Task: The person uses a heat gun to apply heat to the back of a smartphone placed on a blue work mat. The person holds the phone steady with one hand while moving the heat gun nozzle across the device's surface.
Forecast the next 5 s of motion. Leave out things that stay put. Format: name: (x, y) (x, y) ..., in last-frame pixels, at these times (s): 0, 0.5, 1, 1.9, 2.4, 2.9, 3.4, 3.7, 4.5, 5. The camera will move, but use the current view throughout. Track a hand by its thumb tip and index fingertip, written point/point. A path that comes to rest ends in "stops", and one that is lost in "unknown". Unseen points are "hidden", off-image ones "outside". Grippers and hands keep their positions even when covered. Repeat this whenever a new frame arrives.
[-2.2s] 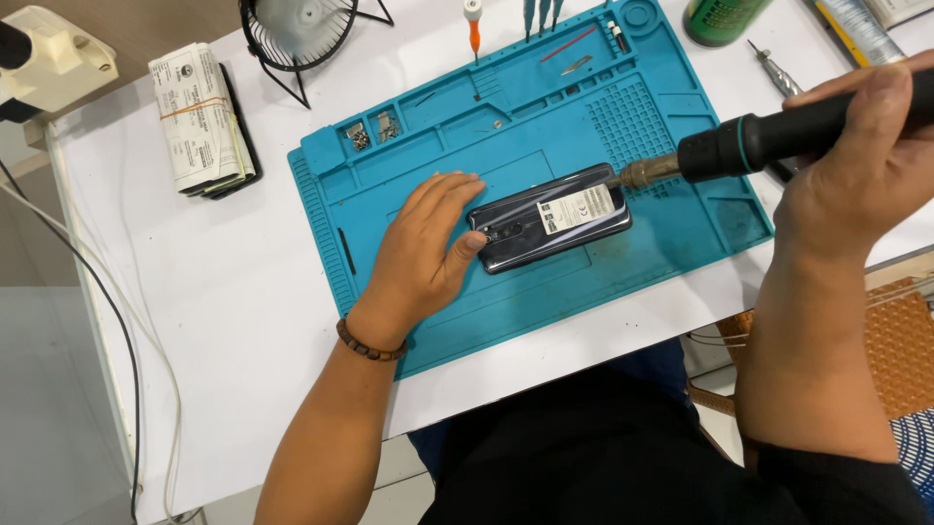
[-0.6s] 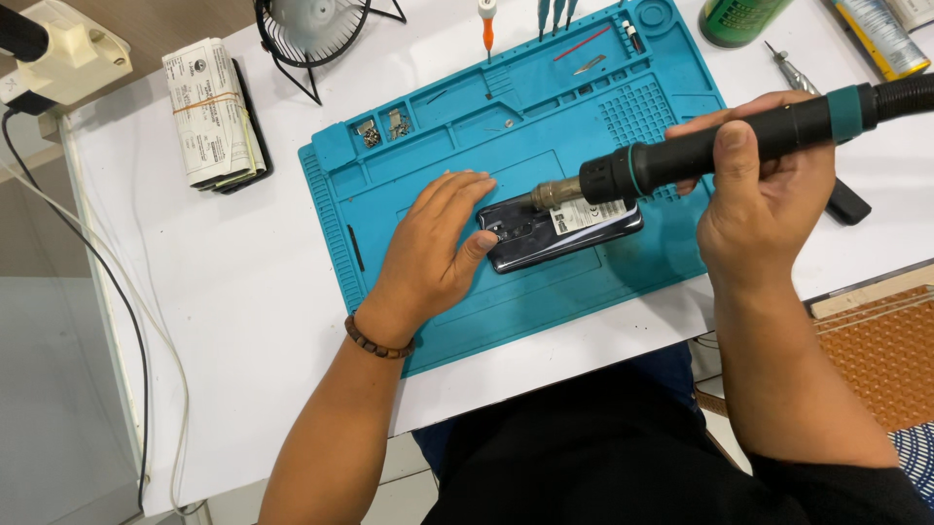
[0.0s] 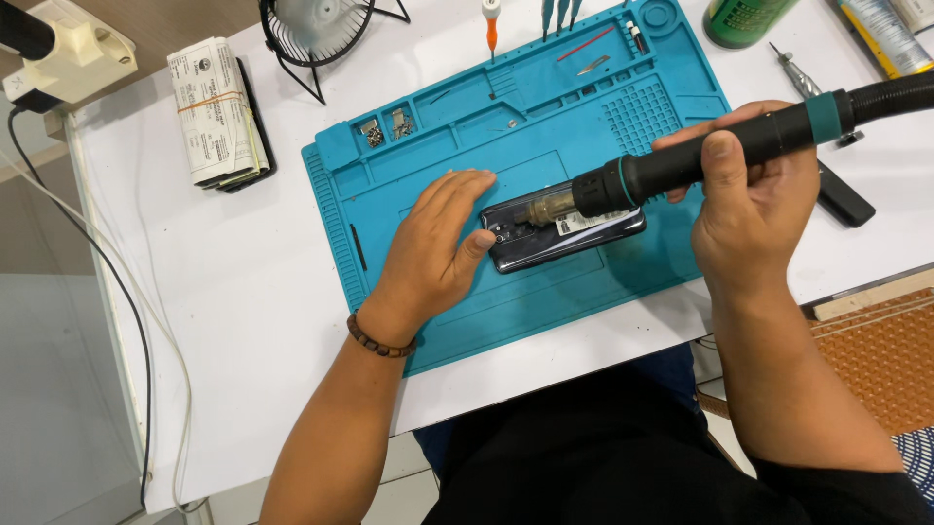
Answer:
black and teal heat gun: (668, 168) (664, 170) (664, 171) (707, 161) (739, 153) (769, 145) (793, 141) (795, 150) (689, 172) (670, 177)
right hand: (719, 134)/(726, 127) (716, 135)/(722, 131) (718, 140)/(723, 131) (773, 118)/(776, 114) (826, 106)/(824, 111) (873, 100)/(831, 109) (912, 103)/(813, 121) (909, 102)/(814, 124) (759, 129)/(762, 126) (726, 142)/(732, 135)

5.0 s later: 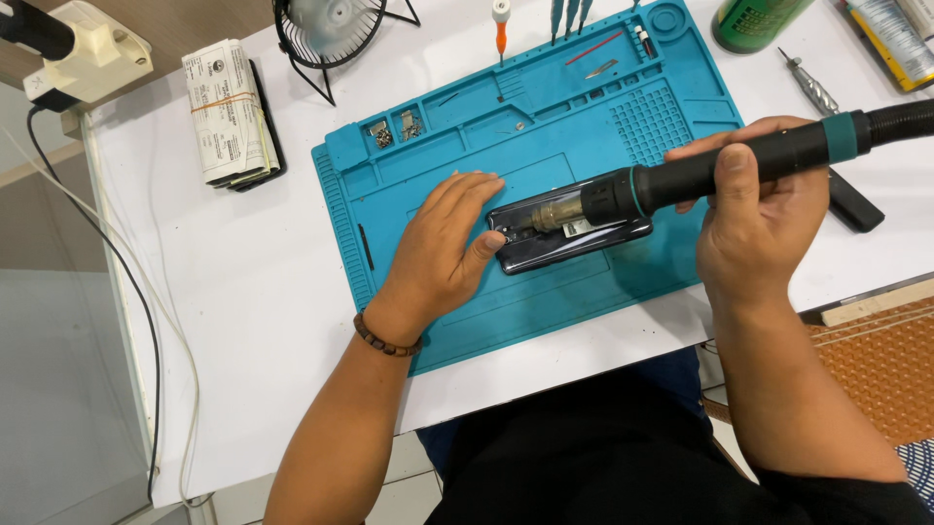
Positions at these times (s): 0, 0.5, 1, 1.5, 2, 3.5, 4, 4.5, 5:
black and teal heat gun: (679, 179) (683, 170) (726, 159) (768, 155) (794, 158) (704, 173) (681, 173) (739, 159) (792, 156)
right hand: (735, 145)/(740, 138) (743, 139)/(748, 133) (803, 123)/(806, 124) (871, 106)/(841, 117) (911, 107)/(818, 129) (782, 139)/(779, 134) (747, 144)/(747, 135) (825, 118)/(820, 121) (902, 112)/(817, 128)

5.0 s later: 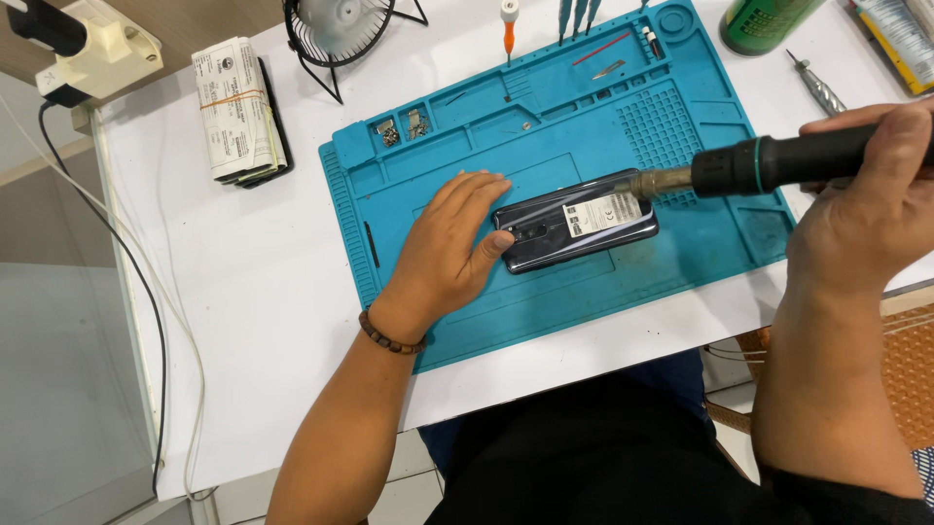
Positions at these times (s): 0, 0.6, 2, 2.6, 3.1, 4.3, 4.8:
black and teal heat gun: (800, 159) (721, 175) (735, 172) (737, 176) (721, 184) (764, 175) (700, 197)
right hand: (911, 115)/(825, 131) (804, 138)/(804, 136) (820, 133)/(817, 134) (827, 135)/(820, 135) (798, 142)/(792, 138) (862, 127)/(847, 129) (766, 153)/(758, 149)

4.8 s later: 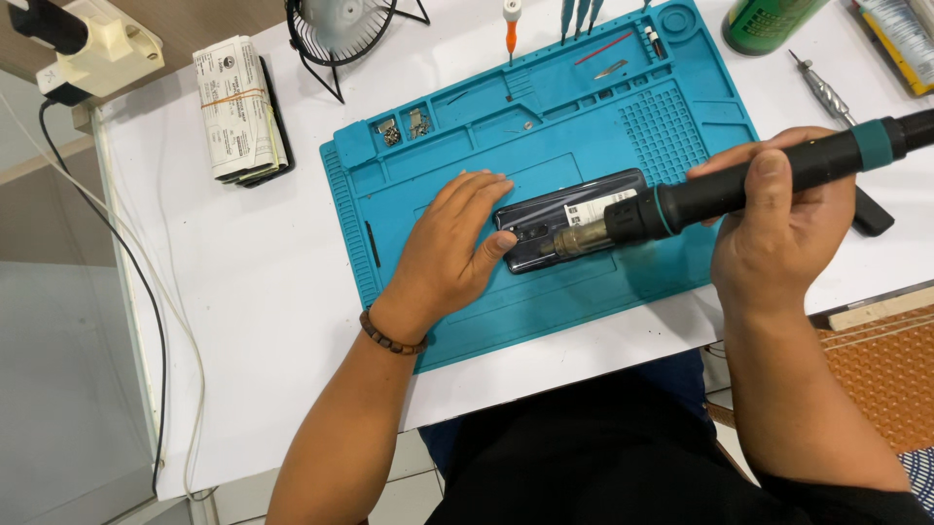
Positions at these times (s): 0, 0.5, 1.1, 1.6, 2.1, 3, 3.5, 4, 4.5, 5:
black and teal heat gun: (702, 197) (693, 198) (698, 203) (730, 197) (776, 186) (827, 160) (752, 164) (710, 177) (696, 182) (695, 177)
right hand: (768, 153)/(760, 149) (759, 157)/(755, 154) (764, 159)/(754, 158) (812, 149)/(807, 152) (880, 133)/(850, 134) outside/(844, 138) (841, 127)/(836, 125) (784, 144)/(787, 136) (767, 151)/(770, 141) (762, 150)/(769, 139)

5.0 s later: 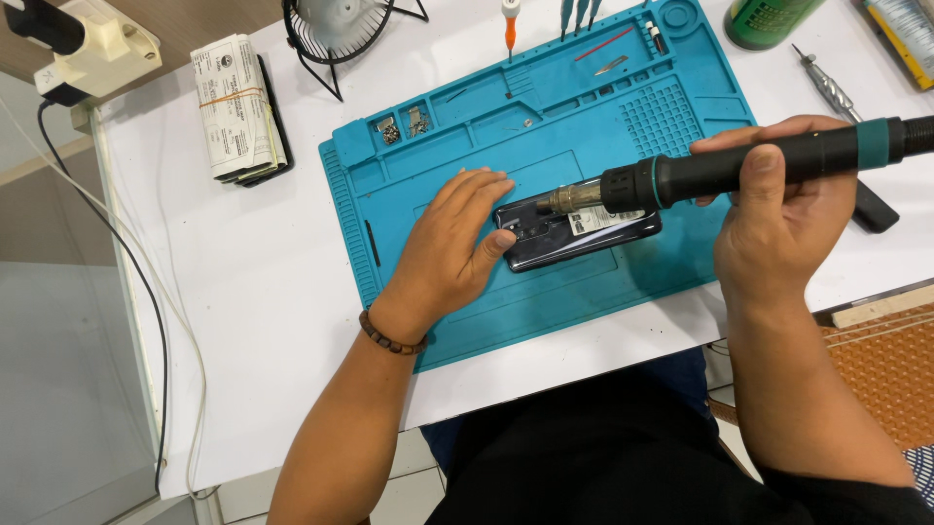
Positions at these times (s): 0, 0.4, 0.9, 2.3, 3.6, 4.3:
black and teal heat gun: (698, 174) (691, 182) (695, 176) (703, 200) (778, 188) (839, 177)
right hand: (766, 146)/(772, 135) (760, 156)/(763, 140) (764, 151)/(767, 136) (773, 156)/(764, 152) (888, 140)/(859, 140) outside/(866, 167)

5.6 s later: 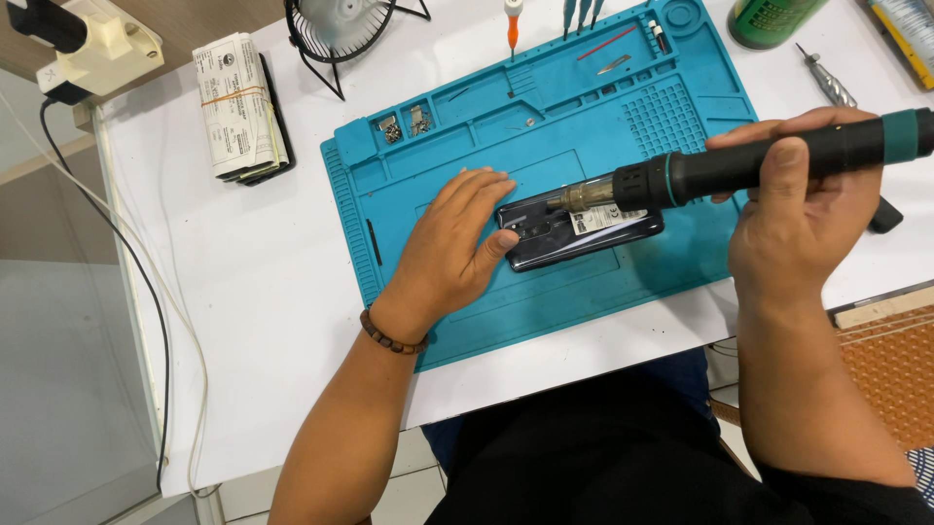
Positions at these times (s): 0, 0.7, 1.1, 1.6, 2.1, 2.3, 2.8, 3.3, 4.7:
black and teal heat gun: (714, 171) (694, 198) (725, 173) (702, 203) (685, 191) (702, 210) (755, 176) (755, 200) (748, 160)
right hand: (792, 140)/(794, 127) (761, 158)/(760, 147) (808, 145)/(814, 134) (777, 159)/(768, 151) (757, 165)/(763, 148) (778, 164)/(768, 156) (854, 148)/(814, 148) (849, 148)/(813, 161) (843, 123)/(831, 119)

